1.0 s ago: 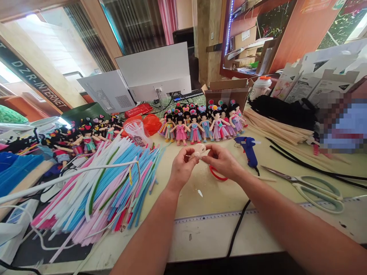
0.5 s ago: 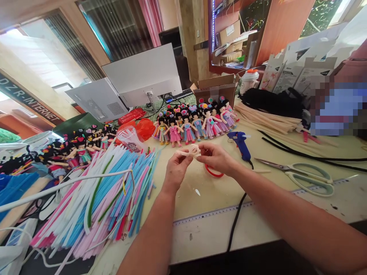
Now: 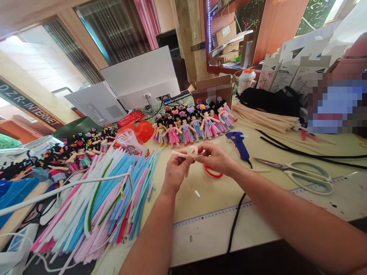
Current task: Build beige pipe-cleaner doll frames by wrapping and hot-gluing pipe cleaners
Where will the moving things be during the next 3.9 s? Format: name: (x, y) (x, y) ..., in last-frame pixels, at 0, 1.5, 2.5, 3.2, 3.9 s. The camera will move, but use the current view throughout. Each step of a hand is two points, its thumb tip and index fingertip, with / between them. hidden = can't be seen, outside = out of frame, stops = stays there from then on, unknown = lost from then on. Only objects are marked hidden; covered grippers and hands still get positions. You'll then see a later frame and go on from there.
left hand: (195, 158)/(191, 154) (198, 157)/(193, 155) (199, 161)/(197, 160) stops
right hand: (193, 159)/(194, 157) (192, 159)/(199, 159) (195, 160)/(202, 163) (195, 161)/(199, 164) (195, 160)/(200, 157)

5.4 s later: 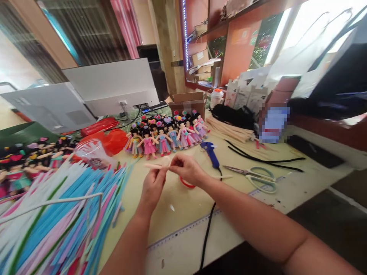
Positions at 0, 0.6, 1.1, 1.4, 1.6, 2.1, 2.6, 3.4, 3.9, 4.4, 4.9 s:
beige pipe-cleaner doll frame: (163, 167) (149, 162) (133, 162) (139, 163) (149, 164) (156, 164) (157, 164) (155, 166) (157, 166) stops
blue hot glue gun: (210, 151) (210, 151) (210, 151) (210, 151) (210, 151) (210, 151) (210, 151) (193, 141) (184, 161) (182, 162) (185, 159)
left hand: (170, 165)/(166, 174) (152, 163)/(151, 168) (138, 161)/(139, 165) (143, 164)/(143, 166) (152, 166)/(152, 168) (159, 165)/(156, 169) (160, 164)/(159, 171) (155, 165)/(157, 173) (156, 166)/(158, 175) stops
right hand: (167, 169)/(173, 168) (169, 169)/(174, 168) (177, 154)/(178, 158) (248, 136)/(247, 139) (287, 123)/(284, 127) (282, 115)/(282, 119) (257, 125)/(257, 126) (190, 150)/(190, 149) (179, 167)/(183, 169) (178, 168)/(183, 172) (181, 165)/(187, 169)

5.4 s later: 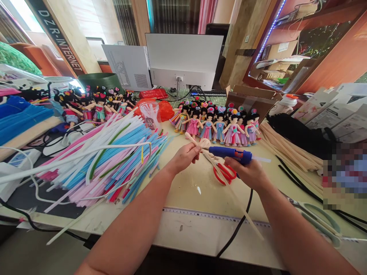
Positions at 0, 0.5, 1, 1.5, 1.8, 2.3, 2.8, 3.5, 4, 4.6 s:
blue hot glue gun: (233, 154) (233, 154) (233, 154) (234, 154) (235, 154) (247, 151) (242, 153) (241, 153) (243, 153) (254, 157)
right hand: (224, 159)/(227, 163) (224, 158)/(227, 162) (224, 159)/(228, 163) (224, 158)/(228, 164) (225, 157)/(228, 163) (236, 154)/(236, 161) (229, 157)/(233, 166) (229, 157)/(233, 165) (230, 157)/(235, 166) (246, 163)/(248, 161)

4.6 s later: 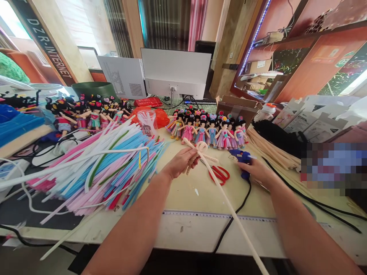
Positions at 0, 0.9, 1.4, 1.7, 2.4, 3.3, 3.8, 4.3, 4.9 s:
blue hot glue gun: (243, 158) (244, 158) (244, 158) (244, 158) (244, 158) (244, 158) (244, 158) (244, 158) (245, 148)
left hand: (200, 148)/(198, 157) (205, 151)/(202, 160) (204, 149)/(201, 157) (204, 149)/(197, 153) (208, 155)/(199, 155) (205, 160)/(202, 157) (204, 152)/(200, 157) (199, 149)/(194, 152) (200, 148)/(193, 153)
right hand: (238, 164)/(239, 162) (220, 161)/(221, 167) (214, 159)/(218, 164) (213, 159)/(219, 166) (209, 157)/(217, 165) (208, 160)/(215, 168) (208, 162)/(214, 170) (242, 171)/(245, 181) (232, 156)/(233, 157)

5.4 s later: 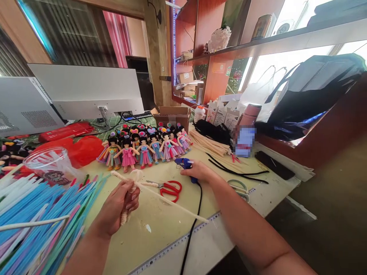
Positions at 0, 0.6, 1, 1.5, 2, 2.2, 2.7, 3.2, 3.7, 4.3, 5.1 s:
beige pipe-cleaner doll frame: (135, 180) (135, 181) (135, 180) (134, 180) (134, 181) (133, 183) (134, 183) (141, 184) stops
blue hot glue gun: (185, 164) (186, 166) (186, 166) (186, 166) (187, 167) (185, 165) (162, 171) (160, 179) (156, 182) (158, 181) (159, 181)
left hand: (136, 179)/(130, 190) (138, 178)/(130, 189) (139, 178)/(129, 191) (138, 178)/(130, 190) (135, 182)/(129, 190) (134, 182)/(129, 189) (134, 181)/(133, 191) (139, 184)/(141, 190) stops
right hand: (180, 173)/(184, 171) (235, 137)/(235, 139) (250, 134)/(251, 136) (258, 130)/(257, 132) (185, 175)/(189, 174) (183, 173)/(187, 174) (160, 177)/(164, 178) (159, 185)/(157, 183) (151, 190)/(156, 187) (153, 188)/(159, 185) (151, 189)/(155, 183)

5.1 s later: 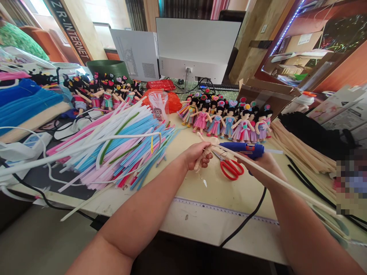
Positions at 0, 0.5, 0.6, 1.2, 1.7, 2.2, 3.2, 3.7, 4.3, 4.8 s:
blue hot glue gun: (245, 150) (246, 149) (249, 147) (255, 147) (253, 147) (255, 147) (273, 160) (277, 160) stops
right hand: (230, 152)/(228, 150) (232, 153)/(235, 156) (234, 152)/(239, 157) (241, 153)/(241, 159) (239, 153)/(239, 158) (239, 152)/(243, 159) (278, 168)/(284, 164) (222, 160)/(223, 156) (228, 156)/(225, 162) (228, 158)/(231, 161)

